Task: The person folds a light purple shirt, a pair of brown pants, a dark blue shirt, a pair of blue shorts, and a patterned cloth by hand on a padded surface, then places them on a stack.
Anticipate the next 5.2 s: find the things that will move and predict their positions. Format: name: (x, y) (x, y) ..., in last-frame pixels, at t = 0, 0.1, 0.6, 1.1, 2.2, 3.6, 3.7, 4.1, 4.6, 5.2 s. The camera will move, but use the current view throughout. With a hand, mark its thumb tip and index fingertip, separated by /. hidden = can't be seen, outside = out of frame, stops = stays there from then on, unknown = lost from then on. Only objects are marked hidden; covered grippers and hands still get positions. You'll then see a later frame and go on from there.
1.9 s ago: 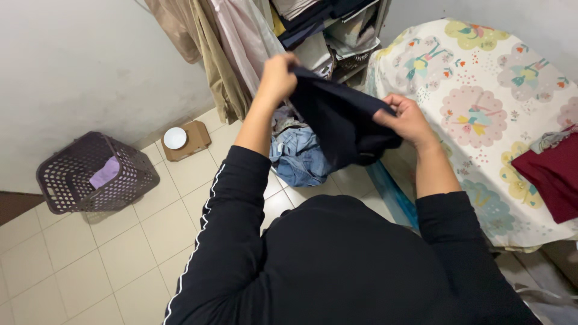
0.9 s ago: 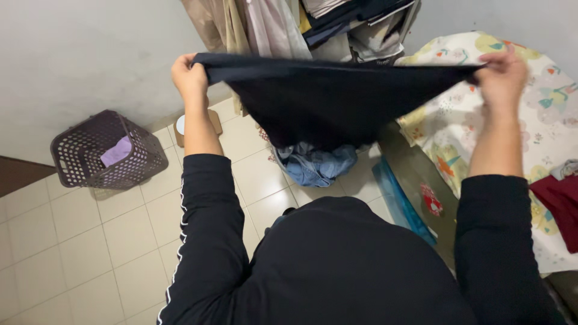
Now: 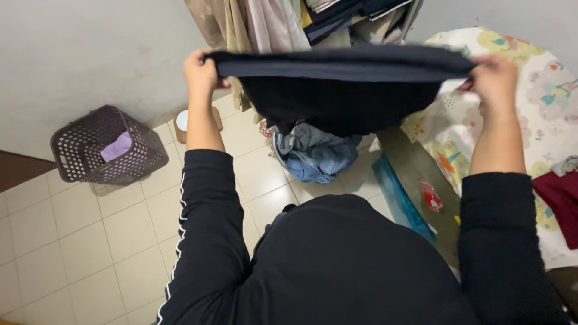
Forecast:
dark navy T-shirt with white print: (339, 88) (338, 98) (328, 135) (324, 149) (351, 117) (354, 109) (344, 116) (333, 126) (345, 125) (341, 136)
left hand: (207, 57)/(211, 47) (205, 67)/(211, 55) (211, 106)/(218, 103) (280, 142)/(270, 140) (249, 76)/(246, 68) (231, 81)/(227, 60) (232, 86)/(233, 67) (234, 83)/(236, 76) (238, 95)/(239, 81) (247, 102)/(248, 108)
right hand: (489, 61)/(492, 46) (475, 75)/(469, 65) (463, 117)/(452, 113) (382, 175)/(401, 168) (432, 109)/(438, 102) (466, 104)/(468, 89) (449, 118)/(447, 101) (447, 121)/(448, 114) (455, 120)/(451, 111) (437, 117)/(438, 123)

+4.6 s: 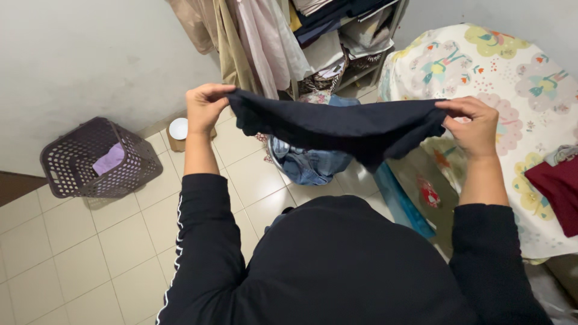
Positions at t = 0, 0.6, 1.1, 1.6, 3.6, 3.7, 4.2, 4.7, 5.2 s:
dark navy T-shirt with white print: (339, 125) (335, 136) (337, 110) (342, 118) (498, 85) (503, 85) (475, 91) (464, 93) (466, 93)
left hand: (231, 98)/(231, 85) (241, 105)/(242, 111) (220, 75)/(220, 72) (235, 84)/(243, 72) outside outside (416, 111)/(391, 109) (393, 115)/(393, 113) (371, 129)/(392, 114)
right hand: (447, 115)/(442, 106) (429, 113)/(431, 119) (449, 79)/(452, 80) (459, 115)/(456, 109) (511, 167)/(525, 169) (510, 174)/(522, 175) (515, 140)/(520, 141) (478, 168)/(500, 142) (508, 177)/(493, 151)

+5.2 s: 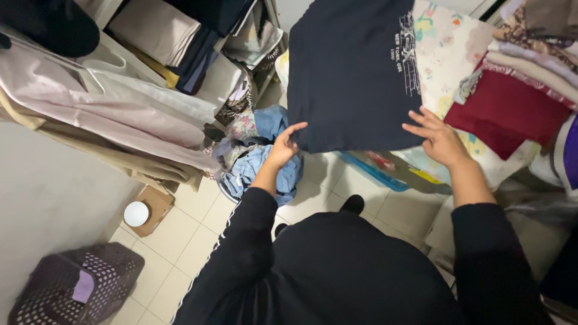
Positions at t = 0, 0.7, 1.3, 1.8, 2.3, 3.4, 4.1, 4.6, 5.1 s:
dark navy T-shirt with white print: (354, 79) (362, 27) (363, 42) (363, 55) (363, 54) (365, 47) (370, 51) (376, 51) (369, 47)
left hand: (296, 149)/(306, 126) (304, 35)/(316, 50) (302, 81)/(301, 82) (302, 113)/(292, 112) (321, 105)/(308, 98) (327, 93)/(318, 84) (310, 109)/(315, 101) (373, 105)/(365, 78) (335, 111)/(310, 89)
right hand: (429, 140)/(404, 125) (431, 38)/(421, 52) (430, 62)/(433, 57) (434, 84)/(441, 76) (419, 69)/(442, 47) (365, 31)/(367, 15) (399, 56)/(408, 45) (408, 53)/(416, 42) (401, 69)/(410, 44)

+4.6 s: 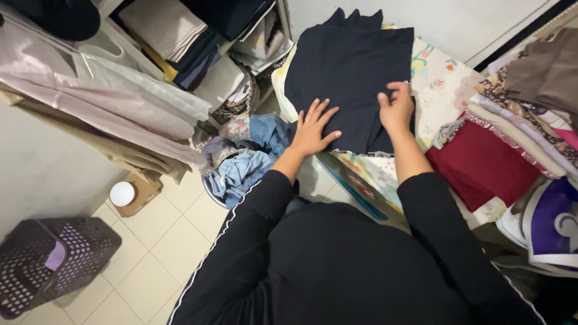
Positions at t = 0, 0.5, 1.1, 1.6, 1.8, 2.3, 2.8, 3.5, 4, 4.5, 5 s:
dark navy T-shirt with white print: (350, 86) (349, 80) (347, 79) (344, 72) (345, 70) (350, 103) (346, 111) (345, 113) (344, 117) (343, 98) (347, 86)
left hand: (340, 136)/(336, 109) (311, 133)/(291, 107) (306, 61)/(285, 43) (311, 33)/(301, 29) (313, 25)/(312, 26) (291, 107)/(301, 93) (296, 109)/(300, 97) (301, 118)/(306, 114) (291, 78)/(284, 78) (289, 51)/(286, 52) (337, 73)/(339, 52)
right hand: (380, 94)/(389, 85) (373, 107)/(386, 85) (370, 39)/(373, 18) (378, 26)/(383, 9) (381, 30)/(388, 18) (397, 108)/(393, 93) (398, 103)/(392, 96) (389, 134)/(383, 133) (409, 78)/(418, 85) (416, 55)/(417, 66) (356, 66)/(361, 49)

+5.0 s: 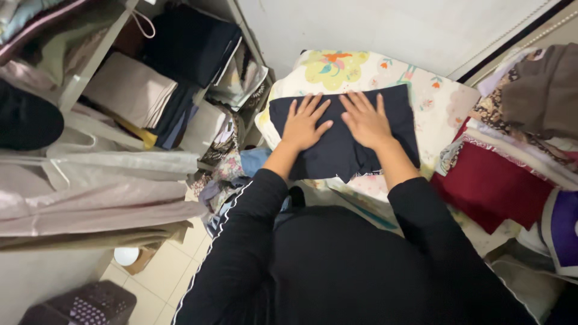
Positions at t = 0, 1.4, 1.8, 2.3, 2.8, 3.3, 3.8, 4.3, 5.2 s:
dark navy T-shirt with white print: (343, 134) (353, 153) (349, 151) (344, 139) (345, 137) (340, 135) (345, 139) (305, 155) (386, 74)
left hand: (331, 124)/(328, 102) (343, 141)/(340, 145) (331, 142)/(322, 150) (323, 111)/(309, 109) (325, 136)/(316, 112) (372, 134)/(361, 105) (357, 150)/(347, 124) (289, 149)/(284, 134) (309, 115)/(307, 104)
right hand: (349, 113)/(350, 95) (369, 166)/(373, 148) (382, 152)/(381, 148) (386, 125)/(392, 127) (337, 127)/(333, 106) (394, 124)/(416, 121) (389, 108)/(404, 101) (307, 152)/(309, 127) (372, 103)/(377, 86)

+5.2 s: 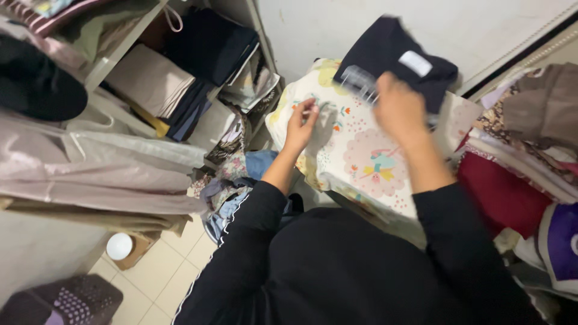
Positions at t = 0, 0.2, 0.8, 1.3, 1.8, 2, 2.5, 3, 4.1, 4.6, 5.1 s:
dark navy T-shirt with white print: (396, 72) (368, 115) (369, 116) (434, 97) outside outside outside outside hidden hidden hidden
left hand: (319, 111)/(319, 102) (321, 102)/(319, 92) (339, 102)/(332, 81) (385, 80)/(377, 79) (562, 76)/(542, 67) (556, 84)/(535, 73) (536, 90)/(516, 85) (476, 127)/(476, 120) (232, 262)/(234, 259) (234, 261)/(235, 258) (235, 252)/(236, 249)
right hand: (380, 103)/(386, 87) (343, 153)/(350, 132) (393, 123)/(418, 114) (468, 104)/(489, 102) outside outside outside (561, 154)/outside (257, 246)/(256, 237) (242, 240)/(241, 227) (228, 216)/(227, 196)

